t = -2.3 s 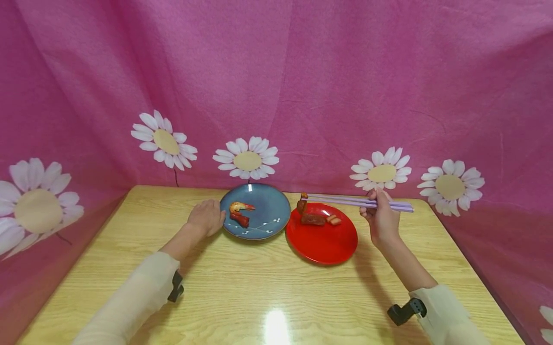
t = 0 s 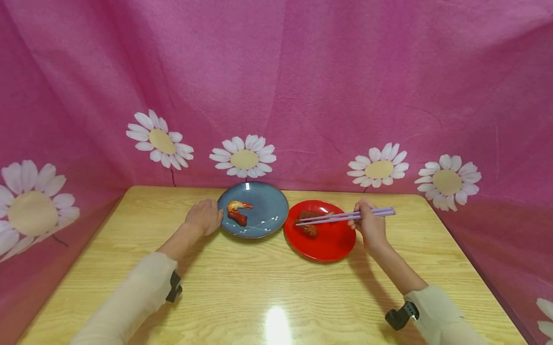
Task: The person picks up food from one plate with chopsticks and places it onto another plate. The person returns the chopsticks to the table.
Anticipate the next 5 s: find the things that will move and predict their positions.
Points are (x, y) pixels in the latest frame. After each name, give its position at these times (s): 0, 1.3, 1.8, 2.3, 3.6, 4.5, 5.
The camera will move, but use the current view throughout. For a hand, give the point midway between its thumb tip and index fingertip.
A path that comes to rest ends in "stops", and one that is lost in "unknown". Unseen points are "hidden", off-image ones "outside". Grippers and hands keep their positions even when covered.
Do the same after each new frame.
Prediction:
purple chopsticks: (346, 217) (339, 220) (333, 209) (311, 199) (272, 188) (266, 191) (261, 190)
right hand: (358, 204) (350, 206) (343, 197) (318, 188) (276, 178) (268, 179) (264, 178)

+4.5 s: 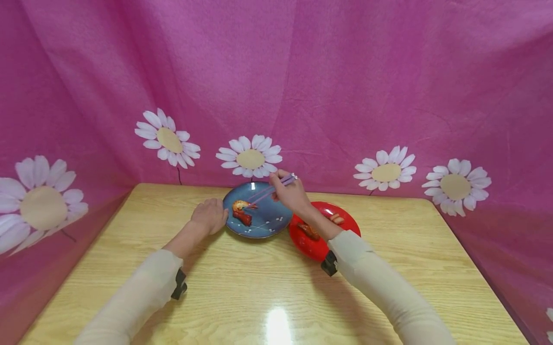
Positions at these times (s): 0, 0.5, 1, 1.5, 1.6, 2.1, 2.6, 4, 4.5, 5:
purple chopsticks: (271, 192) (267, 190) (274, 190) (284, 185) (287, 184) (300, 182) (314, 186) (364, 208) (370, 216) (377, 220)
orange shrimp: (243, 205) (243, 205) (249, 203) (255, 199) (257, 197) (265, 196) (276, 198) (317, 216) (325, 224) (330, 231)
right hand: (274, 180) (270, 179) (280, 177) (290, 174) (293, 173) (303, 170) (318, 174) (368, 194) (375, 200) (379, 205)

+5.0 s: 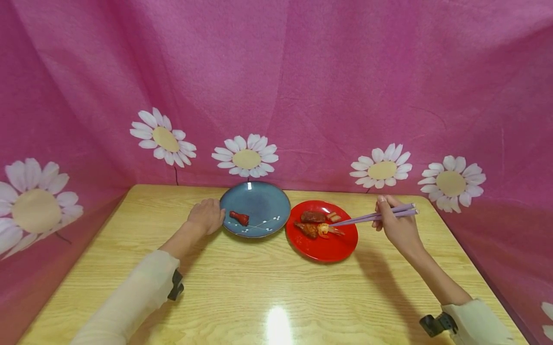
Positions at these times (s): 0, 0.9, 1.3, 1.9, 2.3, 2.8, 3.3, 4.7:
purple chopsticks: (373, 218) (364, 213) (352, 207) (335, 203) (322, 203) (303, 202) (286, 206) (264, 207)
right hand: (375, 203) (368, 199) (357, 195) (340, 192) (327, 191) (308, 190) (292, 193) (273, 193)

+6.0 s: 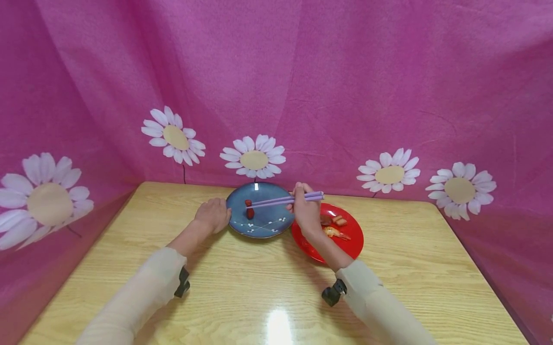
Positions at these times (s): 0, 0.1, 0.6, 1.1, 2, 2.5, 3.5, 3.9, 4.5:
purple chopsticks: (285, 200) (286, 200) (295, 198) (312, 193) (343, 195) (366, 201) (388, 223) (389, 231) (384, 235)
dark red drumstick: (250, 209) (251, 209) (255, 203) (266, 196) (288, 196) (307, 200) (328, 226) (331, 234) (329, 242)
right hand: (297, 189) (298, 189) (309, 187) (326, 182) (357, 185) (380, 190) (400, 209) (399, 216) (392, 219)

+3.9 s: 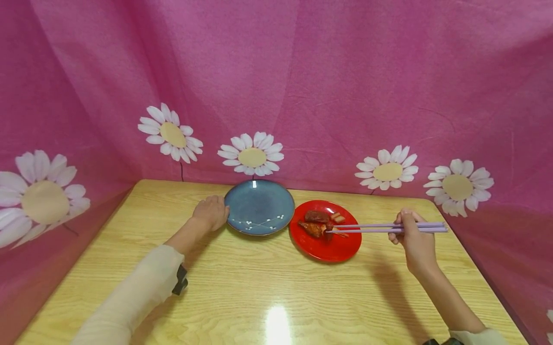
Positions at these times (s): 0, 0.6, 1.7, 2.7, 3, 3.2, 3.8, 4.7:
purple chopsticks: (387, 228) (382, 232) (367, 234) (367, 233) (369, 232) (373, 230) (389, 228) (407, 227)
dark red drumstick: (329, 232) (327, 240) (323, 243) stops
right hand: (397, 213) (390, 216) (375, 218) (376, 218) (379, 216) (382, 214) (398, 214) (412, 215)

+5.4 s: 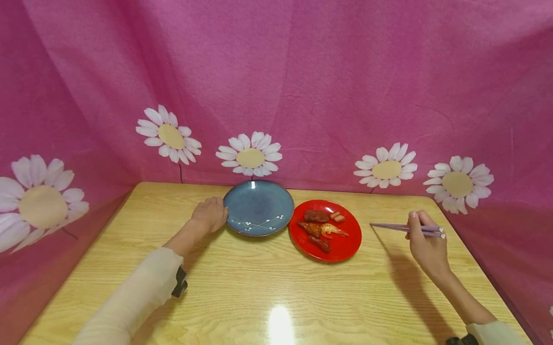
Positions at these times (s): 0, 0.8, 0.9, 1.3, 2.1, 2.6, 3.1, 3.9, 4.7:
purple chopsticks: (408, 228) (390, 244) (389, 246) (389, 248) (387, 253) stops
left hand: (228, 206) (229, 205) (229, 205) (229, 206) (229, 206) (229, 206) (229, 206) (229, 205) (248, 187)
right hand: (407, 219) (381, 242) (381, 244) (386, 252) (384, 257) (384, 259) (385, 259) (382, 255) (367, 210)

